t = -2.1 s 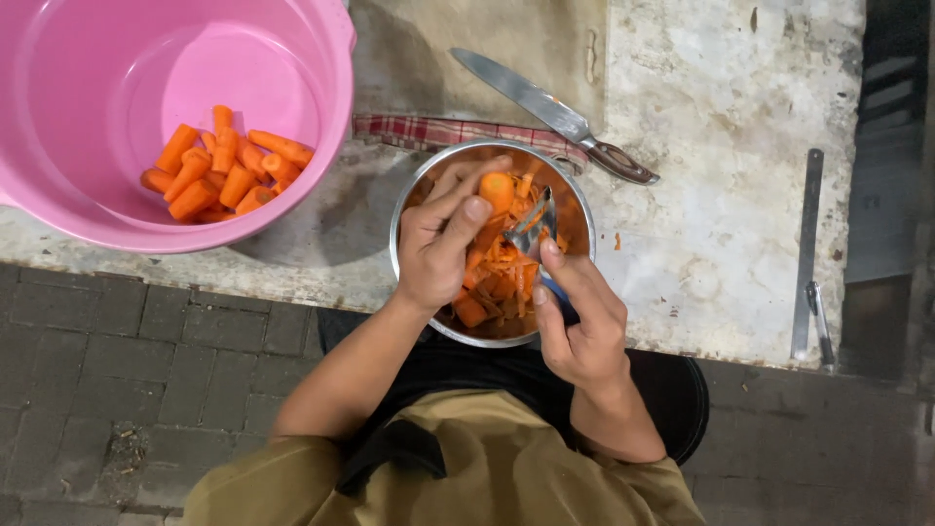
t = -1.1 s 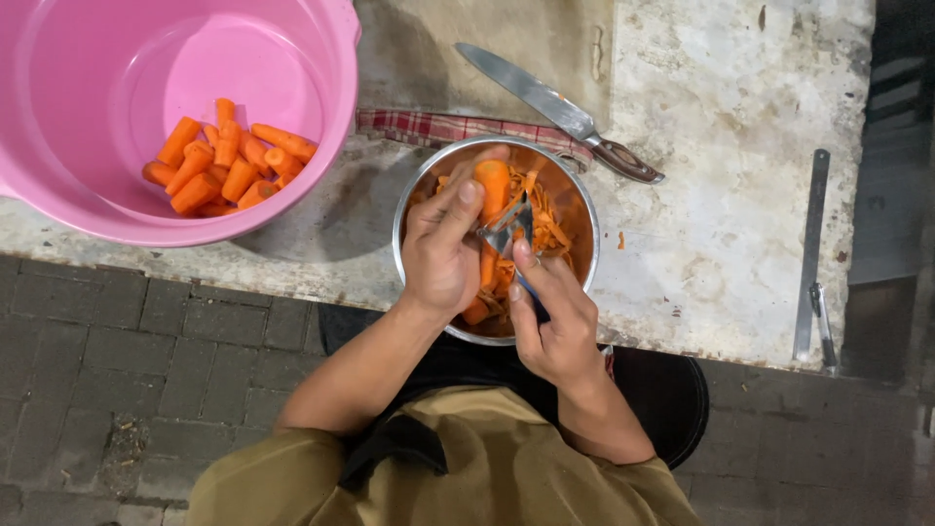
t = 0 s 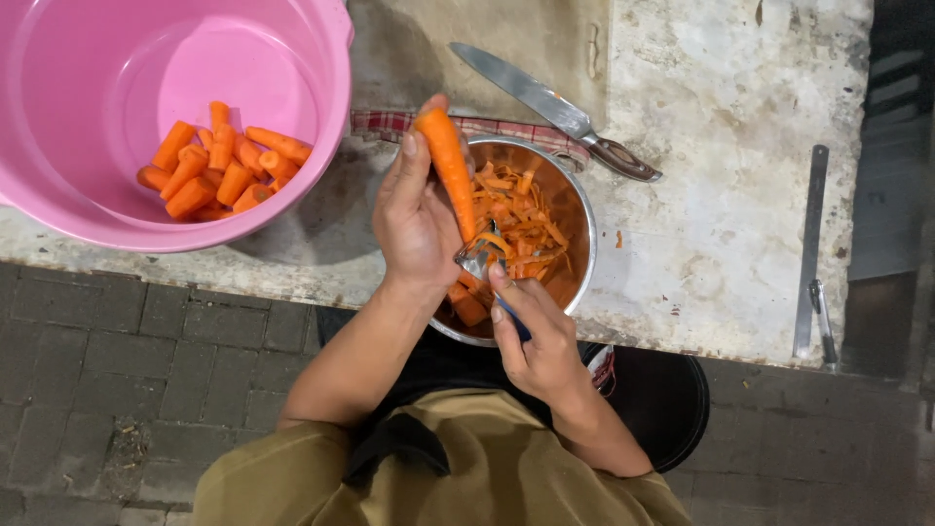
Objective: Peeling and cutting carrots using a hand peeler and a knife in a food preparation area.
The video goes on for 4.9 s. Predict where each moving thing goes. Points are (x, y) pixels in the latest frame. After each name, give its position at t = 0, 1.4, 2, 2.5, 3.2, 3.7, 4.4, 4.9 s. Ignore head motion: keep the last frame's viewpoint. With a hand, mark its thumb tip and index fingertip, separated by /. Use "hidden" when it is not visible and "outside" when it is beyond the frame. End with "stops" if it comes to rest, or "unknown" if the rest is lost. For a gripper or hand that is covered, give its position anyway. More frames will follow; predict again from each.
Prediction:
carrot: (451, 172) (490, 235) (496, 221) (491, 213) (459, 170) (448, 161) (493, 226) (501, 233)
blue-handled peeler: (498, 295) (532, 267) (525, 272) (518, 273) (504, 290) (502, 295) (537, 260) (533, 259)
left hand: (408, 137)/(433, 100) (487, 202)/(511, 169) (482, 190)/(502, 157) (477, 172)/(498, 146) (422, 130)/(446, 96) (401, 121)/(440, 84) (487, 202)/(509, 168) (489, 196)/(509, 165)
right hand: (501, 308)/(490, 269) (532, 280)/(529, 236) (524, 283)/(522, 239) (518, 287)/(513, 247) (508, 305)/(498, 264) (500, 311)/(497, 272) (538, 275)/(539, 229) (534, 267)/(533, 224)

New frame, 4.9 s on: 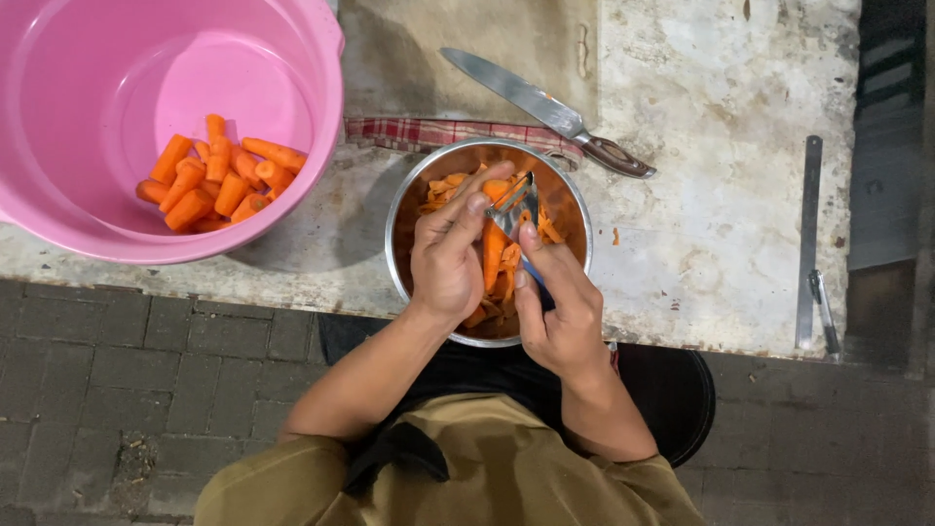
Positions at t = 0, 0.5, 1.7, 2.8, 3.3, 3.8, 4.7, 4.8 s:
carrot: (494, 234) (485, 217) (482, 211) (438, 182) (482, 232) (493, 233) (486, 211) (486, 213)
blue-handled peeler: (526, 259) (512, 269) (511, 287) (521, 283) (529, 262) (531, 260) (510, 274) (510, 274)
left hand: (481, 198)/(500, 166) (476, 180)/(492, 149) (464, 162)/(476, 137) (405, 139)/(438, 115) (479, 205)/(491, 167) (490, 200)/(503, 167) (484, 175)/(487, 146) (484, 176)/(487, 146)
right hand: (528, 267)/(524, 224) (513, 280)/(509, 238) (510, 298)/(504, 258) (520, 293)/(512, 252) (528, 275)/(527, 232) (530, 272)/(530, 228) (513, 285)/(507, 242) (513, 284)/(508, 240)

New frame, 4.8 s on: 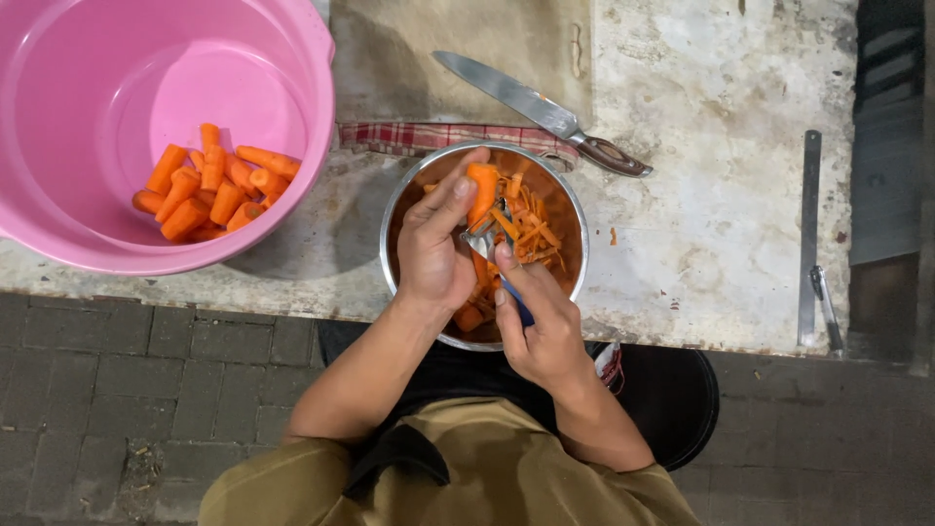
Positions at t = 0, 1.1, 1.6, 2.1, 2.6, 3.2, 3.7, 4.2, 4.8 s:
carrot: (478, 218) (444, 185) (429, 177) (486, 236) (484, 238) (470, 213) (455, 198) (420, 178) (462, 219)
blue-handled peeler: (503, 279) (490, 300) (505, 294) (531, 266) (521, 261) (502, 282) (496, 289) (489, 298) (531, 266)
left hand: (474, 182)/(477, 151) (416, 151)/(429, 120) (391, 137)/(413, 101) (478, 198)/(493, 166) (478, 202)/(490, 172) (456, 176)/(471, 146) (428, 163)/(445, 131) (378, 137)/(401, 100) (444, 178)/(469, 161)
right hand: (507, 288)/(500, 245) (492, 308)/(478, 270) (508, 309)/(496, 273) (532, 281)/(530, 238) (520, 274)/(519, 230) (500, 291)/(495, 251) (495, 301)/(484, 262) (494, 308)/(479, 270) (532, 279)/(528, 237)

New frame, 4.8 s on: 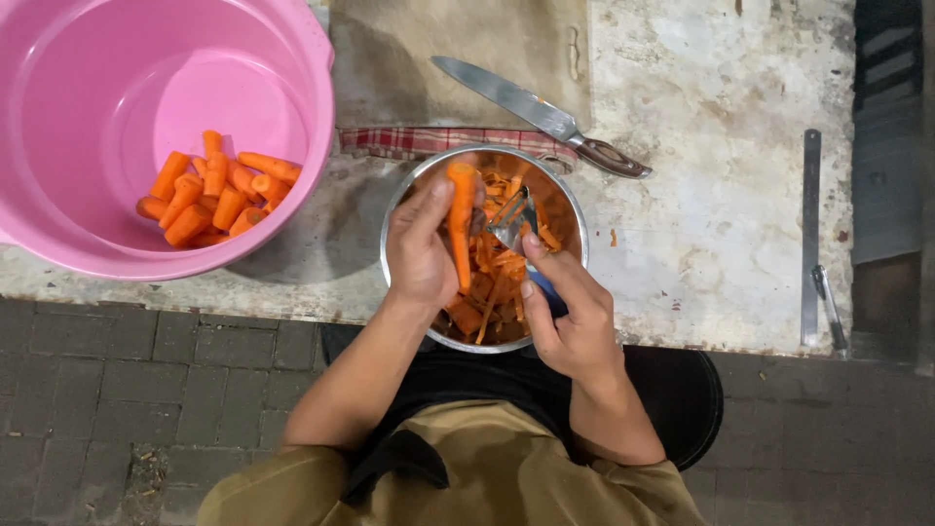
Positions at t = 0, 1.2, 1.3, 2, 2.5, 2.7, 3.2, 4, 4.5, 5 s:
carrot: (460, 222) (449, 206) (450, 205) (439, 182) (455, 209) (472, 228) (477, 240) (460, 208) (439, 189) (448, 201)
blue-handled peeler: (529, 267) (487, 282) (488, 282) (490, 296) (536, 277) (528, 266) (521, 263) (495, 283) (486, 300) (530, 280)
left hand: (442, 182)/(466, 164) (437, 167)/(445, 137) (434, 162)/(443, 133) (413, 140)/(421, 109) (437, 168)/(457, 142) (460, 190)/(472, 161) (469, 203)/(476, 177) (441, 167)/(447, 137) (411, 158)/(422, 125) (421, 162)/(449, 135)
right hand: (530, 281)/(525, 239) (487, 292)/(476, 254) (489, 293)/(478, 256) (491, 308)/(480, 269) (539, 294)/(534, 253) (532, 280)/(529, 237) (520, 271)/(515, 227) (492, 293)/(483, 250) (485, 310)/(473, 269) (533, 297)/(527, 258)

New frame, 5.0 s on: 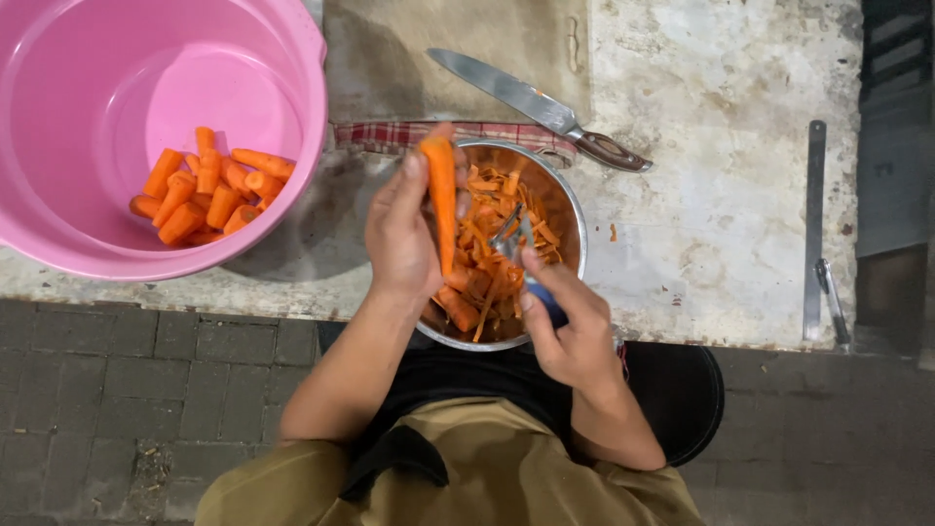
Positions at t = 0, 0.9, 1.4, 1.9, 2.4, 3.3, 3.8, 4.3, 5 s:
carrot: (443, 199) (468, 229) (440, 192) (418, 171) (312, 198) (433, 43) (437, 37) (457, 45) (456, 42)
blue-handled peeler: (527, 278) (506, 258) (482, 284) (491, 299) (605, 272) (508, 273) stops
wooden-handled kitchen knife: (541, 108) (541, 108) (541, 108) (541, 108) (541, 108) (538, 89) (560, 83) (507, 76) (500, 68)
left hand: (414, 159)/(444, 130) (459, 189)/(469, 160) (412, 161)/(418, 125) (386, 134)/(395, 102) (273, 163)/(281, 126) (421, 65)/(409, 54) (429, 59)/(418, 54) (450, 71)/(449, 53) (452, 66)/(451, 51)
right hand: (530, 295)/(524, 256) (505, 267)/(499, 224) (482, 295)/(471, 257) (495, 314)/(483, 274) (591, 285)/(607, 240) (596, 139)/(601, 102) (600, 132)/(596, 96) (543, 133)/(531, 98) (543, 120)/(530, 94)

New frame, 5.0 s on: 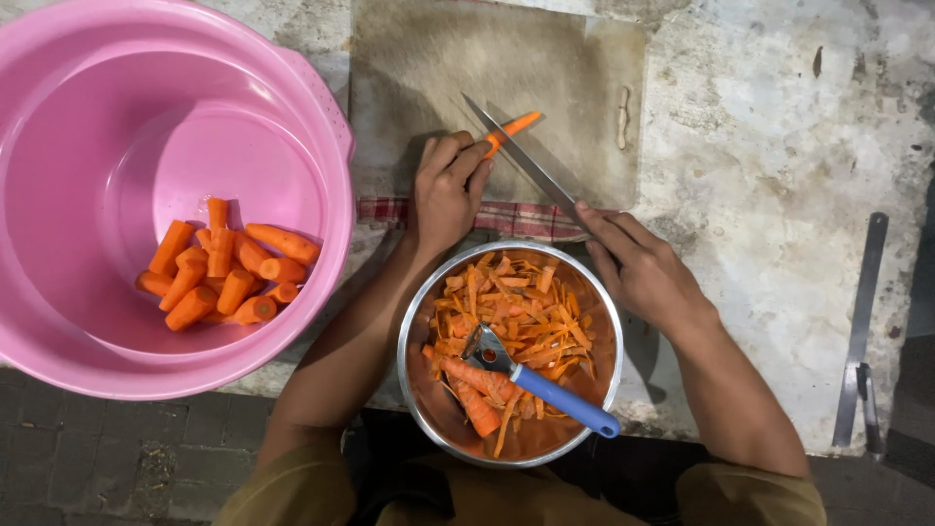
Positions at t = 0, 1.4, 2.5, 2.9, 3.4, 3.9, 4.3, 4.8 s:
carrot: (498, 137) (509, 133) (328, 231) (231, 284) stops
blue-handled peeler: (536, 383) (536, 383) (536, 383) (536, 383) (536, 383) (536, 383) (533, 390) (617, 348)
wooden-handled kitchen knife: (546, 180) (668, 209) (668, 209) (595, 206) (580, 230) (590, 267) stops
left hand: (490, 159)/(492, 146) (512, 144)/(529, 108) unknown
right hand: (588, 239)/(577, 211) (669, 254)/(685, 219) (673, 248)/(680, 210) (624, 267)/(622, 232) (617, 278)/(595, 261) (641, 337)/(640, 318) (569, 433)/(544, 403) (617, 409)/(632, 364)

